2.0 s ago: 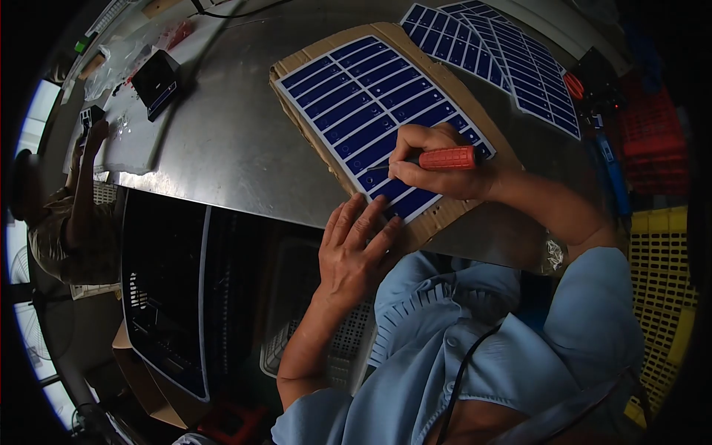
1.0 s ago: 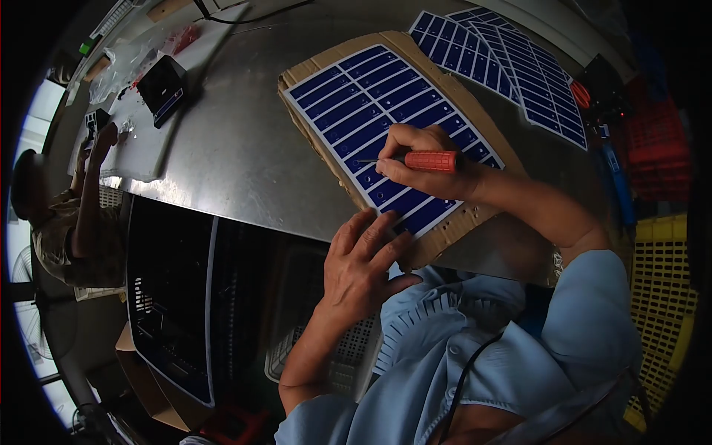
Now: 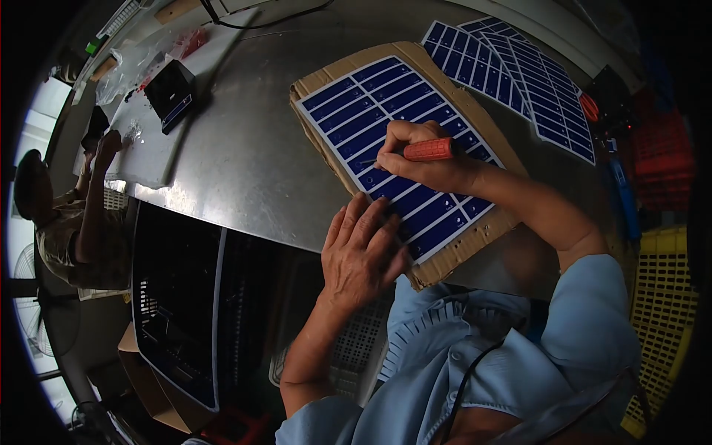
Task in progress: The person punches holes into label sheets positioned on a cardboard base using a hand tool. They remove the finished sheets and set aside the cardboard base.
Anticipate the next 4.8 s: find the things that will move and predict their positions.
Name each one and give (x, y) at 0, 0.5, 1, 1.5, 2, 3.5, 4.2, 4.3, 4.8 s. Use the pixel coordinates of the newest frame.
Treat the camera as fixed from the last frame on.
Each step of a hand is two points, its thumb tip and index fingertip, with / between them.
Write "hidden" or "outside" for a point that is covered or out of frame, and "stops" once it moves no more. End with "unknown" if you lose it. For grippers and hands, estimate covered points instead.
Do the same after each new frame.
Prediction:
red-handled punch tool: (416, 152) (398, 155) (401, 145) (395, 133) (378, 127) (366, 95) (336, 96) (348, 94) (346, 86)
right hand: (381, 160)/(391, 157) (372, 166)/(380, 162) (367, 149)/(378, 146) (360, 142)/(369, 138) (347, 134)/(356, 129) (334, 102)/(344, 105) (317, 108)/(327, 104) (323, 104)/(334, 104) (317, 94)/(327, 95)

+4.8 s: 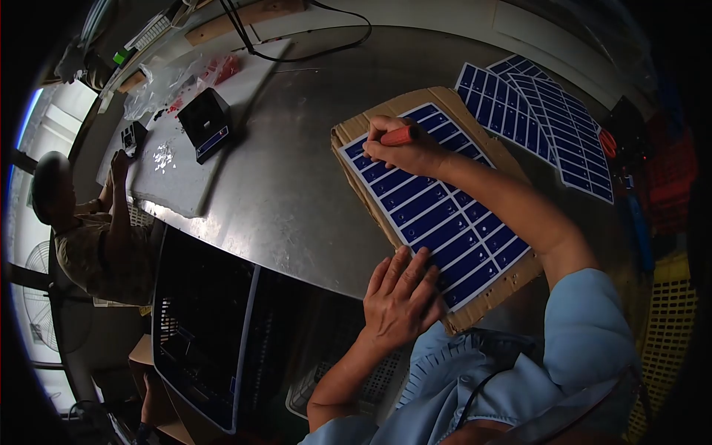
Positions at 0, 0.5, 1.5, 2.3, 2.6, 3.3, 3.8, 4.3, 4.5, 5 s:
red-handled punch tool: (392, 139) (386, 138) (639, 381) outside (606, 347) (558, 234) (575, 214) (540, 211) (574, 211) (644, 181)
blue label sheet: (432, 189) (434, 191) (448, 199) (448, 199) (448, 199) (450, 199) (453, 199) (444, 189) (479, 190) (579, 125)
left hand: (433, 295)/(432, 268) (431, 293)/(432, 268) (435, 313)/(434, 290) (457, 304)/(450, 278) (459, 312)/(452, 284) (467, 308)/(457, 282) (472, 298)/(461, 280) (464, 300)/(460, 281) (467, 301)/(468, 273) (468, 327)/(474, 289)
right hand: (364, 145)/(372, 146) (361, 144)/(372, 143) (630, 372)/(636, 368) outside (584, 348)/(591, 339) (544, 237)/(542, 224) (558, 210)/(546, 207) (528, 217)/(526, 196) (562, 212)/(559, 191) (631, 170)/(631, 157)

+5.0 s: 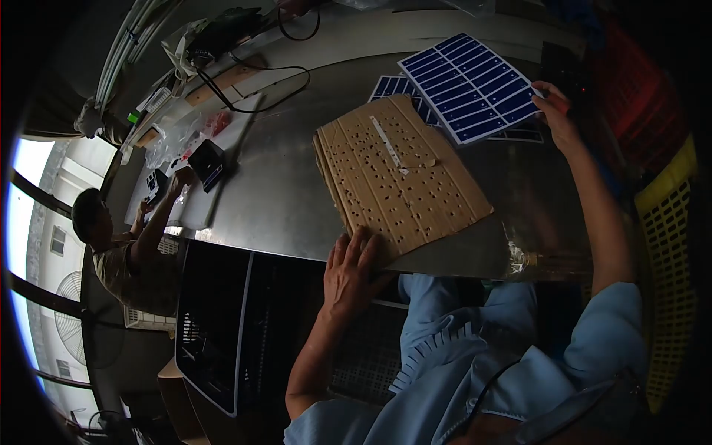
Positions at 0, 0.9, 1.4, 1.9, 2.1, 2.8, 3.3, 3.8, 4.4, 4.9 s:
red-handled punch tool: (553, 99) (614, 317) (589, 418) (584, 433) (589, 433) (574, 420) (517, 392) (469, 205) (488, 158) (524, 201)
blue label sheet: (469, 85) (511, 108) stops
perforated cardboard base: (395, 176) (395, 176) (395, 176) (395, 176) (395, 176) (395, 176) (395, 176) (379, 172) (386, 166) (390, 194)
right hand: (532, 96)/(528, 85) (583, 351)/(554, 318) outside outside outside outside (506, 427)/(499, 429) (468, 204)/(460, 180) (458, 172)/(454, 159) (497, 218)/(483, 205)

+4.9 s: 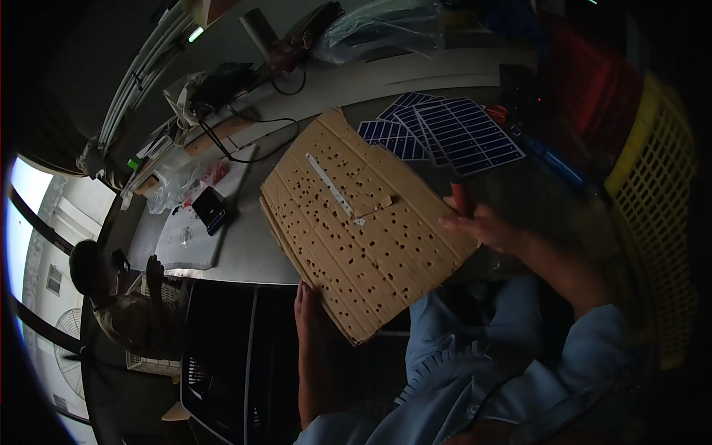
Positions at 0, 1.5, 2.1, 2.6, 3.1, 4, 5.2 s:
red-handled punch tool: (462, 205) (573, 104) (476, 24) (489, 35) (491, 179) (511, 215) hidden
blue label sheet: (467, 132) (467, 132) (467, 132) (467, 132) (469, 134) (464, 155) (464, 155)
perforated cardboard base: (362, 222) (383, 17) (385, 1) (378, 6) stops
left hand: (312, 283)/(306, 268) outside/(334, 9) outside (365, 11)/(358, 0) (420, 168)/(410, 154) (485, 215)/(486, 181) (461, 37)/(453, 35)
right hand: (438, 221)/(429, 216) (562, 96)/(542, 91) (461, 10)/(453, 12) (472, 35)/(464, 37) (495, 187)/(486, 162) (523, 213)/(521, 208) (566, 228)/(569, 218)

